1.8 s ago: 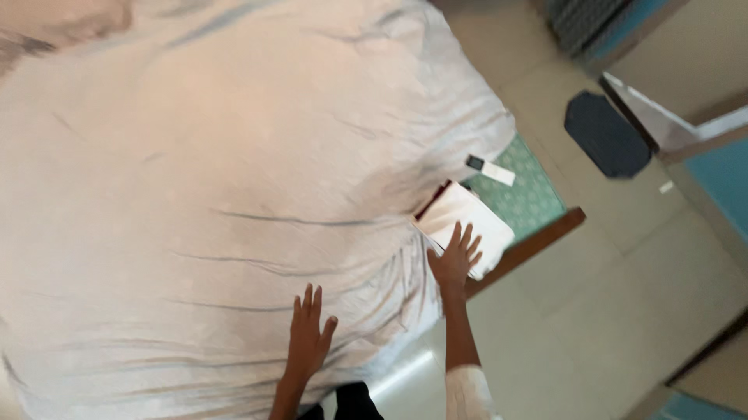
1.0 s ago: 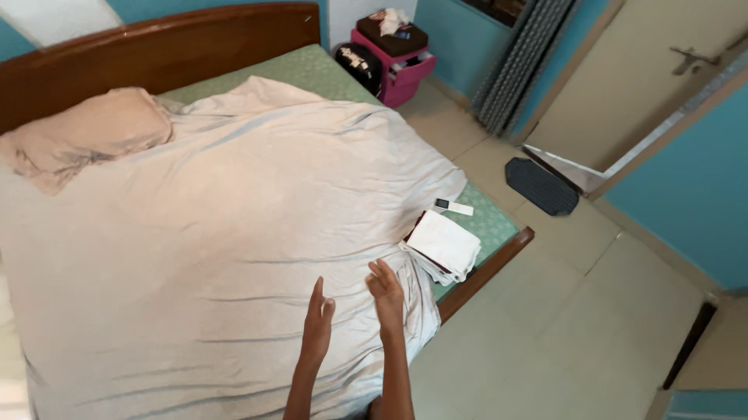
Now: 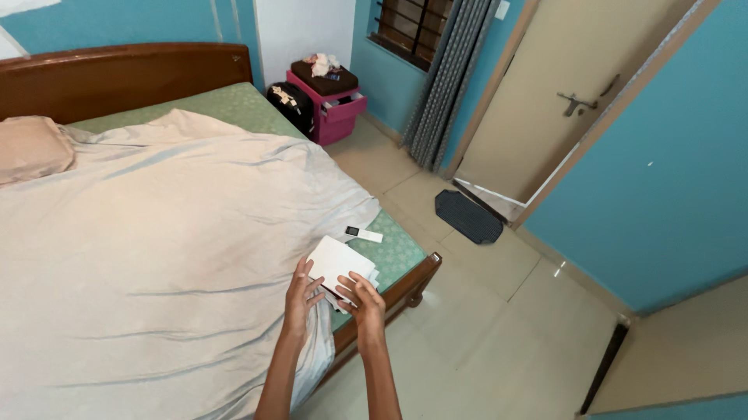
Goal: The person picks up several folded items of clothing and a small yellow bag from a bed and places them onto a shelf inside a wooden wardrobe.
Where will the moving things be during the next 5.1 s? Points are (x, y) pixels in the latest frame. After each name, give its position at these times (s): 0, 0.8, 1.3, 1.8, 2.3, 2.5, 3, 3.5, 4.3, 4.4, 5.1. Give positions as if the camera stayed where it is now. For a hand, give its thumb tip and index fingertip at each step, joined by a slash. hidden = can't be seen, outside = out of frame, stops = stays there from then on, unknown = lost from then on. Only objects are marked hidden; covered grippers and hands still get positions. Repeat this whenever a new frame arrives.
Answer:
left hand: (301, 273)/(302, 258) (318, 200)/(311, 197) (321, 201)/(311, 203) (311, 206)/(298, 210) (301, 220)/(283, 226) (304, 222)/(285, 228) (305, 216)/(288, 223) (314, 219)/(298, 226) (342, 168)/(327, 172) (340, 166)/(326, 170) (350, 193)/(329, 203)
right hand: (358, 283)/(349, 274) (383, 200)/(375, 197) (383, 187)/(373, 187) (363, 180)/(353, 184) (343, 182)/(334, 185) (344, 181)/(336, 185) (359, 183)/(350, 185) (373, 169)/(363, 171) (384, 146)/(375, 149) (386, 144)/(377, 147) (366, 163)/(357, 167)

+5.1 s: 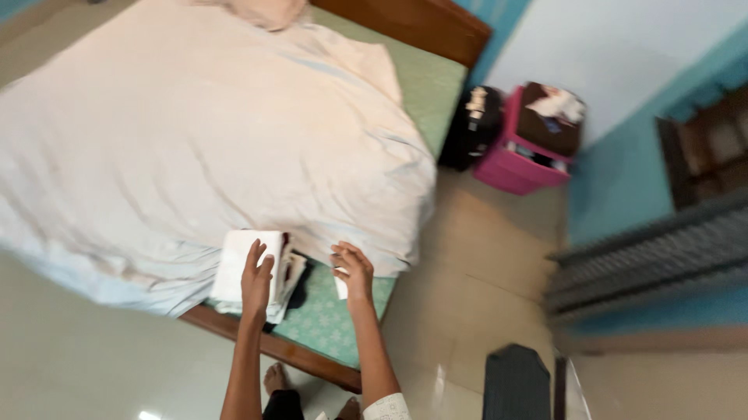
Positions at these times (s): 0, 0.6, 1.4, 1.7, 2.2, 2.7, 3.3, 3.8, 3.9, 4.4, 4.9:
folded white and maroon clothes: (247, 266) (247, 266) (282, 208) (288, 207) (276, 214) (222, 209) outside outside outside hidden hidden
left hand: (270, 257)/(256, 240) (244, 254)/(231, 243) (285, 237)/(271, 234) (292, 237)/(279, 235) (286, 246)/(269, 239) (244, 245)/(224, 228) (100, 309)/(88, 285) outside outside outside outside
right hand: (344, 252)/(338, 244) (305, 239)/(304, 242) (308, 252)/(317, 250) (313, 249)/(321, 250) (306, 252)/(310, 254) (285, 254)/(284, 257) (154, 283)/(155, 252) (18, 344)/(34, 313) outside outside outside

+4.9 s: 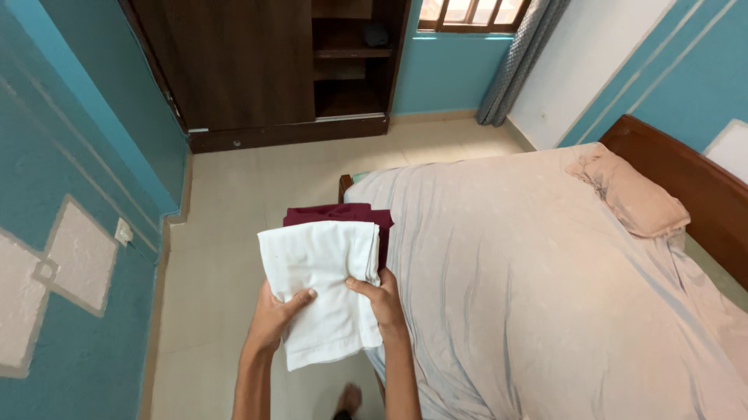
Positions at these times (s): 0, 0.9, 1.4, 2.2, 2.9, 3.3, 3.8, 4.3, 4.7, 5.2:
folded white and maroon clothes: (326, 288) (306, 178) (278, 130) (281, 80) (320, 60) (334, 66) (340, 75) stops
left hand: (315, 292)/(306, 267) (295, 131)/(287, 123) (252, 75)/(247, 68) (256, 28)/(251, 24) (298, 16)/(300, 13) (316, 21)/(319, 22) (329, 37)/(329, 36) (332, 47)/(326, 45) (335, 53)/(325, 44) (335, 55)/(322, 46)
right hand: (349, 281)/(351, 268) (318, 125)/(320, 122) (274, 71)/(280, 72) (276, 22)/(279, 22) (317, 7)/(319, 9) (332, 16)/(336, 20) (344, 29)/(345, 30) (342, 41)/(342, 43) (347, 52)/(353, 45) (351, 48)/(354, 40)

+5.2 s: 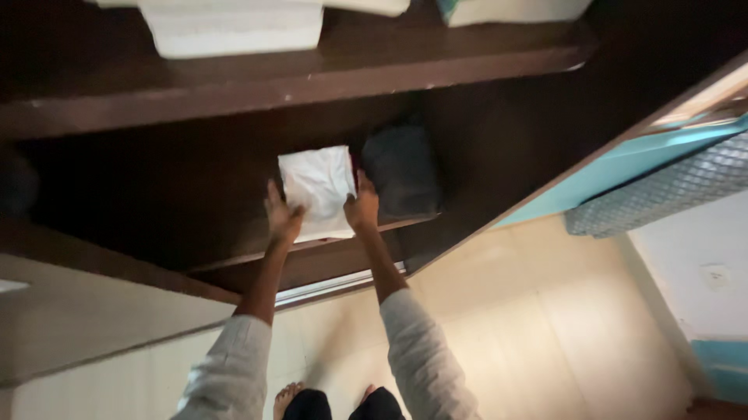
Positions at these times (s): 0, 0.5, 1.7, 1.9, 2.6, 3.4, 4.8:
left hand: (305, 206)/(267, 180) (268, 264)/(241, 230) outside unknown
right hand: (350, 194)/(359, 170) (365, 252)/(368, 230) unknown

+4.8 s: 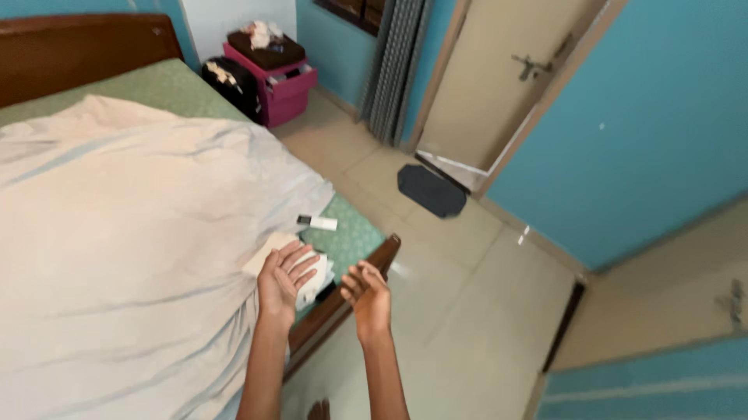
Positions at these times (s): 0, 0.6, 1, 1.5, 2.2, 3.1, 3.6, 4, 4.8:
folded cream clothes: (290, 268) (290, 268) (290, 268) (290, 268) (281, 247) (284, 226) (277, 227) (243, 271) outside
left hand: (275, 247)/(300, 240) (264, 221)/(291, 215) (216, 217)/(229, 207) (245, 254)/(246, 258) (277, 248)/(270, 255) (279, 225)/(265, 225) (275, 224)/(253, 223) (233, 280)/(211, 289) outside
right hand: (369, 271)/(363, 262) (349, 209)/(345, 208) (309, 194)/(306, 188) (293, 225)/(299, 212) (285, 235)/(294, 230) (296, 220)/(296, 217) (295, 220)/(286, 217) (249, 239)/(238, 241) outside

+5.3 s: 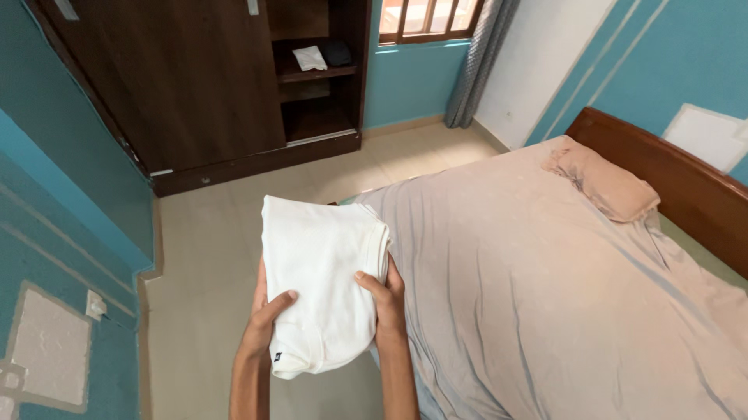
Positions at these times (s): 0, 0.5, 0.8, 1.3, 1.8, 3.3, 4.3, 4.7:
folded cream clothes: (323, 285) (271, 216) (263, 154) (221, 85) (216, 59) (287, 52) (274, 70) (269, 48)
left hand: (296, 298)/(278, 245) (245, 225)/(223, 191) (240, 159)/(216, 135) (201, 83)/(187, 69) (199, 52)/(194, 43) (282, 55)/(273, 52) (273, 80)/(260, 73) (275, 53)/(260, 42)
right hand: (357, 277)/(369, 245) (303, 201)/(315, 179) (290, 140)/(302, 125) (242, 74)/(254, 67) (233, 48)/(247, 45) (296, 47)/(300, 42) (283, 70)/(289, 60) (284, 60)/(286, 53)

